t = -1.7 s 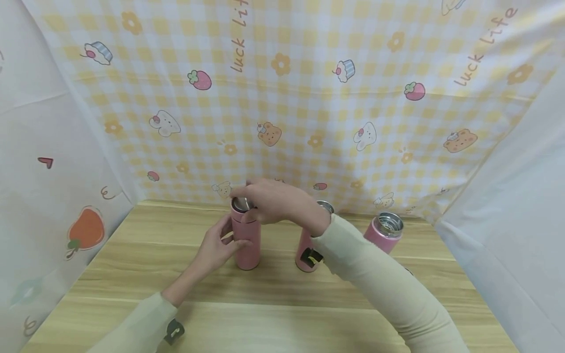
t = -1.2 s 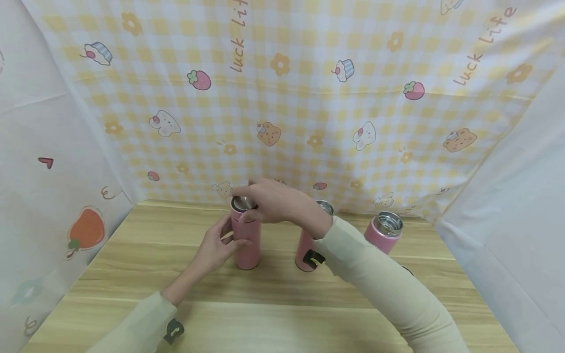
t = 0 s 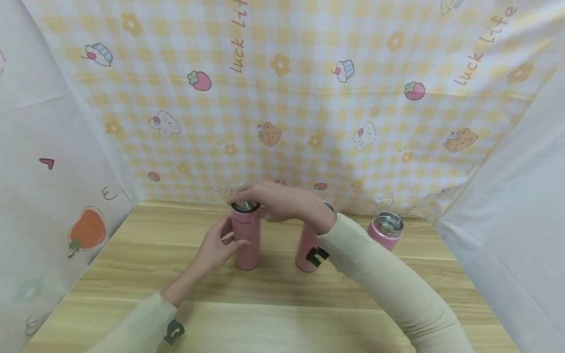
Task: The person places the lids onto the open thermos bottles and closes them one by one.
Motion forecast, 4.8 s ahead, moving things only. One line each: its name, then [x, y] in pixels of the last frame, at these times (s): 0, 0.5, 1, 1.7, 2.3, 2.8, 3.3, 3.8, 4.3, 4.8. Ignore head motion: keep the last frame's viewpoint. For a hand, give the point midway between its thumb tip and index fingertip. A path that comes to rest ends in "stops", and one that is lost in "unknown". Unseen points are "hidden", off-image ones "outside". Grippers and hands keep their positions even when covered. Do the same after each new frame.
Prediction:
left hand: [242, 227] [242, 228] [242, 228] [242, 227] [243, 228] [236, 242] [245, 278] [285, 255] [307, 233] [315, 230]
right hand: [237, 212] [236, 211] [235, 211] [238, 209] [238, 209] [256, 211] [286, 230] [316, 262] [354, 284] [397, 303]

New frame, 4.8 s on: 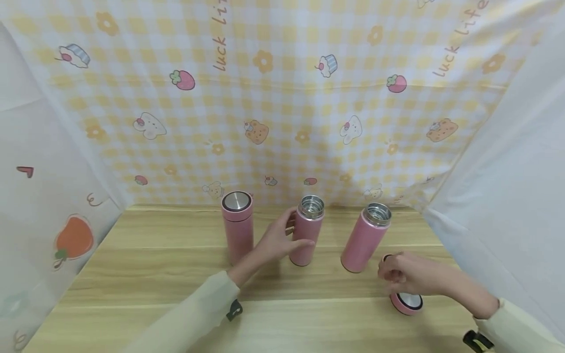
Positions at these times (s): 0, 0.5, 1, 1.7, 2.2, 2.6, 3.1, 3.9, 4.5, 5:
pink thermos lid with steel top: [407, 301] [407, 301] [406, 297] [406, 297] [404, 296] [396, 295] [368, 286] [341, 253] [327, 208] [314, 196]
right hand: [387, 291] [401, 299] [405, 301] [402, 304] [399, 302] [390, 300] [362, 291] [335, 259] [321, 212] [309, 198]

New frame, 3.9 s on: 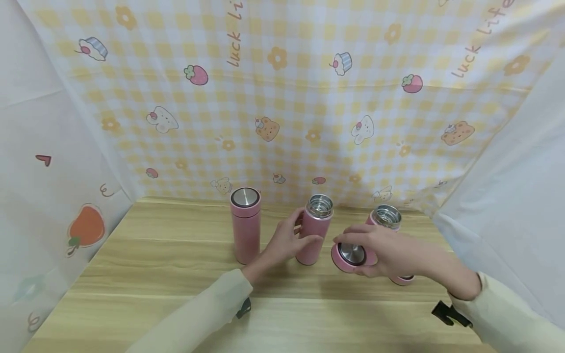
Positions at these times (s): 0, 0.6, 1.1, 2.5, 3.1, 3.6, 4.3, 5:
pink thermos lid with steel top: [350, 255] [338, 209] [325, 196] [321, 201] stops
right hand: [342, 259] [330, 212] [318, 198] [315, 205] stops

